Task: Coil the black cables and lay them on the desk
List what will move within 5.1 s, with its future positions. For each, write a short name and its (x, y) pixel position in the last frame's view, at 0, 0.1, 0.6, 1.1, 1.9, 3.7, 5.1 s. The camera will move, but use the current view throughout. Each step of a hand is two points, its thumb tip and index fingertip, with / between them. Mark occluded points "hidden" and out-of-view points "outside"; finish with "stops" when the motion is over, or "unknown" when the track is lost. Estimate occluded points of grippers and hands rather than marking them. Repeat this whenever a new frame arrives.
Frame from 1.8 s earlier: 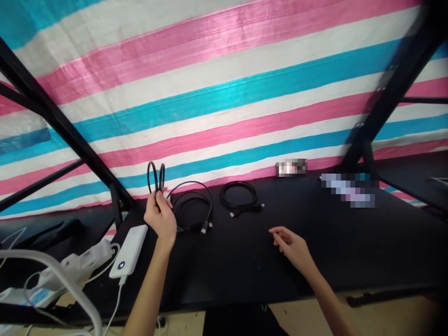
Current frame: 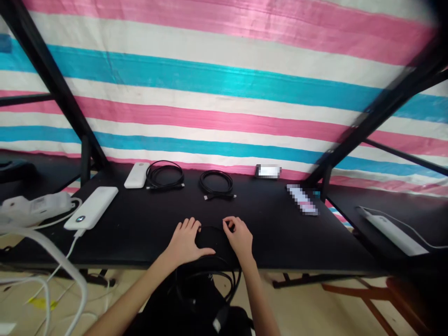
black cable: (208, 271) (207, 269) (206, 273) (206, 272) (206, 272) (224, 235) (191, 269)
left hand: (213, 248)/(201, 229) (211, 239)/(200, 230) (201, 227)/(199, 226) stops
right hand: (226, 222)/(225, 223) (226, 220)/(225, 223) (222, 261)/(231, 235) (224, 264)/(227, 243) (218, 260)/(224, 266) (328, 258)/(328, 254) (242, 293)/(231, 262)

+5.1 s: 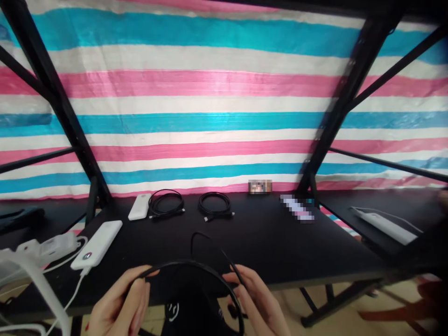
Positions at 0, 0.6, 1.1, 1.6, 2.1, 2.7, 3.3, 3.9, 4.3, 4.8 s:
black cable: (196, 275) (226, 285) (243, 276) (254, 245) (259, 226) (256, 216) (255, 218) (236, 211) (242, 228) (224, 218)
left hand: (143, 278)/(148, 268) (195, 259)/(202, 254) (217, 266)/(211, 227) (217, 249)/(218, 220) (230, 222)/(234, 207) (233, 210)/(239, 225) (235, 217)/(222, 201) (220, 209)/(216, 228) (222, 220)/(220, 221) (206, 214)/(204, 228)
right hand: (242, 289)/(231, 268) (256, 257)/(240, 240) (269, 290)/(258, 269) (272, 240)/(272, 235) (275, 218)/(270, 216) (265, 210)/(264, 210) (262, 222)/(260, 217) (248, 202)/(260, 217) (255, 226)/(262, 239) (234, 213)/(236, 220)

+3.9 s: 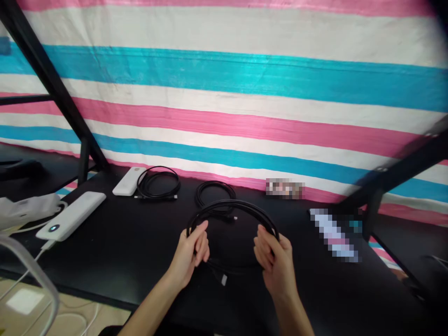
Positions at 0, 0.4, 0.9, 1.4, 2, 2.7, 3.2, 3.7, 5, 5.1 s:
black cable: (233, 233) (235, 262) (213, 234) (208, 252) (198, 210) (207, 203) (216, 194) (214, 194) (214, 219) (214, 218)
left hand: (209, 221)/(195, 250) (211, 234)/(210, 230) (189, 221)/(182, 238) (205, 228)/(192, 236) (181, 200)/(172, 214) (194, 194)/(187, 207) (206, 193)/(203, 198) (198, 188)/(194, 204) (206, 203)/(194, 212) (205, 202)/(194, 211)
right hand: (257, 226)/(271, 256) (256, 285)/(262, 307) (230, 231)/(231, 240) (223, 220)/(217, 231) (212, 209)/(213, 217) (222, 203)/(219, 206) (230, 198)/(231, 196) (220, 203)/(227, 206) (236, 196)/(233, 206) (238, 196)/(232, 200)

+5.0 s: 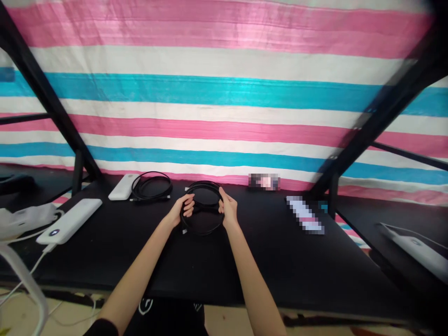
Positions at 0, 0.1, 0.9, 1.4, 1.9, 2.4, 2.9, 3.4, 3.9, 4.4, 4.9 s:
black cable: (203, 209) (203, 208) (203, 196) (203, 191) (203, 195) (209, 192) (205, 191) stops
left hand: (195, 196)/(186, 205) (194, 195)/(186, 204) (188, 187)/(185, 202) (190, 191)/(190, 200) (193, 195)/(191, 201) (200, 195)/(198, 197) (200, 196)/(197, 203) (196, 197)/(197, 207) (200, 202)/(195, 190) (201, 209)/(196, 191) (199, 207)/(199, 199)
right hand: (220, 187)/(219, 197) (221, 187)/(218, 192) (215, 190)/(214, 191) (208, 199)/(210, 194) (212, 197)/(216, 193) (220, 193)/(220, 191) (217, 196)/(222, 190) (210, 198)/(212, 197) (208, 203)/(215, 194) (208, 203)/(212, 195) (215, 200)/(218, 194)

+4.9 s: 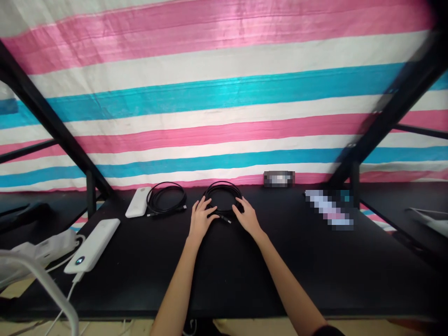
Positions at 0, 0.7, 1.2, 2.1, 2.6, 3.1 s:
right hand: (234, 205)/(235, 198) (237, 205)/(236, 199) (240, 201)/(239, 195) (238, 201)/(242, 192) (234, 205)/(238, 192) (232, 206)/(231, 200)

